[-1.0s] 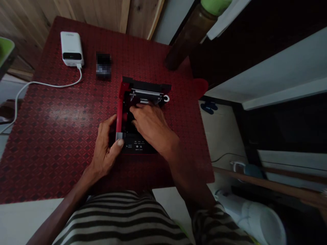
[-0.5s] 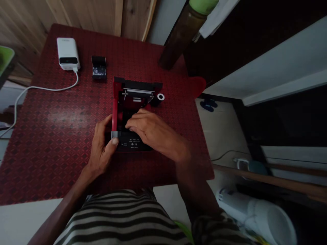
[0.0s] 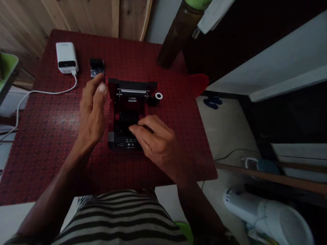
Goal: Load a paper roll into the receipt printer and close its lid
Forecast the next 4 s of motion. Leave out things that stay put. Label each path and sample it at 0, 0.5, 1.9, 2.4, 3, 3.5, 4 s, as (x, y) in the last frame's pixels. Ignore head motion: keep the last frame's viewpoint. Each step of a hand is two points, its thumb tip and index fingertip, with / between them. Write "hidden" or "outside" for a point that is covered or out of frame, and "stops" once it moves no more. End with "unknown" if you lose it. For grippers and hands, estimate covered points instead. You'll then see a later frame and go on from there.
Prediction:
black paper roll with white end: (129, 120) hidden hidden hidden (129, 122) (127, 119) (172, 124)
left hand: (104, 85)/(106, 78) (115, 114)/(107, 96) (113, 132)/(113, 118) (112, 132)/(114, 121) (108, 133)/(110, 119) stops
right hand: (137, 127)/(126, 131) (138, 138)/(130, 141) (132, 150)/(144, 131) (134, 148)/(143, 131) (141, 123)/(134, 121) (127, 116)/(121, 118) (166, 128)/(167, 119)

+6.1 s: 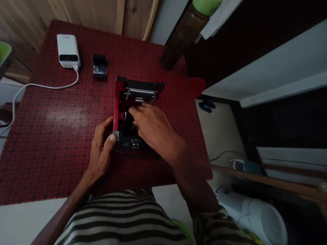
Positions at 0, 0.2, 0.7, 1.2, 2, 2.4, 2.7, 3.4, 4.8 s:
black and red receipt printer: (136, 118) (137, 118) (136, 118) (137, 118) (135, 124) (135, 124) (136, 124) (136, 123) (136, 118)
black paper roll with white end: (131, 118) (132, 119) (132, 119) (136, 122) hidden hidden hidden hidden (144, 118)
right hand: (138, 117)/(128, 120) (137, 116)/(128, 118) (136, 124)/(123, 130) (142, 131)/(133, 135) (145, 138)/(133, 134) (146, 143)/(142, 128) (141, 150)/(164, 125) (141, 148)/(163, 125) (145, 118)/(140, 116)

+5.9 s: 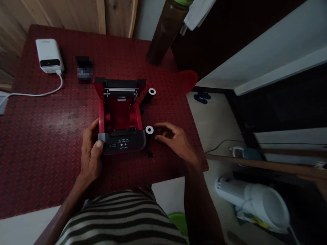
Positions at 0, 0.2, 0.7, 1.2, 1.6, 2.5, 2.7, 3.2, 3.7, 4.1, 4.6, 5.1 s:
black paper roll with white end: (149, 133) (149, 133) (130, 120) (118, 120) (116, 123) (120, 125) hidden hidden hidden hidden (150, 129) (150, 129)
left hand: (100, 138)/(103, 121) (100, 138)/(103, 121) (100, 139)/(102, 120) (100, 140)/(102, 120) (100, 139)/(102, 120) (102, 93)/(102, 98) (106, 121)/(98, 107) (108, 124)/(104, 112) (101, 134)/(101, 121) (105, 133)/(103, 121) (105, 133)/(103, 121) (102, 145)/(103, 121)
right hand: (154, 133)/(151, 125) (149, 137)/(145, 127) (138, 127)/(126, 120) (124, 117)/(115, 120) (124, 122)/(107, 129) (128, 129)/(123, 137) (126, 134)/(122, 140) (124, 136)/(121, 138) (135, 151)/(147, 131) (127, 149)/(137, 131) (126, 149)/(136, 132) (127, 121)/(118, 120)

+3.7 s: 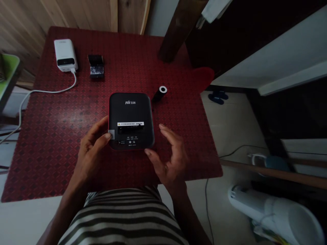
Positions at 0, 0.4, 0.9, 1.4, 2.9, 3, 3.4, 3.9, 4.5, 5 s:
black and red receipt printer: (131, 121) (131, 121) (132, 116) stops
black paper roll with white end: (160, 93) (160, 93) (160, 93) (160, 93) (160, 93) (160, 93) (162, 92) (167, 119) (127, 115) (128, 118)
left hand: (111, 130)/(110, 117) (115, 129)/(112, 118) (114, 129)/(113, 117) (111, 140)/(113, 117) (115, 142)/(112, 116) stops
right hand: (144, 149)/(158, 129) (135, 146)/(147, 129) (134, 146)/(145, 130) (137, 118)/(128, 117) (162, 138)/(161, 121) (170, 134)/(168, 120) (153, 98)/(157, 90) (156, 129)/(155, 115) (132, 113)/(124, 117) (134, 118)/(116, 121)

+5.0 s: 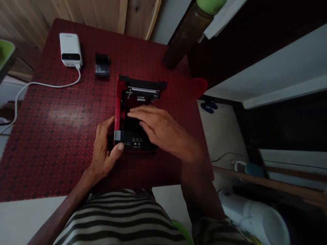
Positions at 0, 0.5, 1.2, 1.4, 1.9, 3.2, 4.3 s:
left hand: (122, 143)/(118, 117) (104, 93)/(110, 86) (121, 122)/(117, 108) (124, 123)/(120, 108) (120, 129)/(116, 115) (118, 130)/(116, 116) (124, 143)/(117, 112)
right hand: (139, 120)/(121, 122) (139, 122)/(131, 132) (140, 137)/(128, 139) (139, 138)/(129, 137) (148, 146)/(155, 127) (142, 147)/(153, 132) (135, 112)/(124, 112)

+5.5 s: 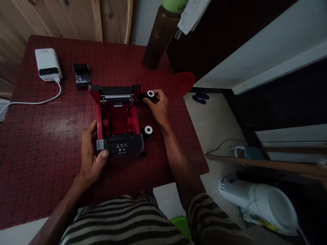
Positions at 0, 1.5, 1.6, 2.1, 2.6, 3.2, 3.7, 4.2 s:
black paper roll with white end: (148, 133) (117, 126) (117, 125) (115, 124) (116, 127) hidden hidden hidden
left hand: (106, 149)/(99, 120) (108, 150)/(97, 121) (109, 151)/(98, 121) (107, 150)/(98, 121) (79, 94)/(86, 83) (105, 129)/(97, 112) (105, 131)/(101, 115) (102, 139)/(99, 126)
right hand: (144, 98)/(149, 93) (121, 121)/(113, 124) (121, 122)/(114, 124) (122, 129)/(105, 134) (123, 130)/(118, 141) (124, 145)/(117, 152) (118, 147)/(114, 144) (123, 158)/(140, 131)

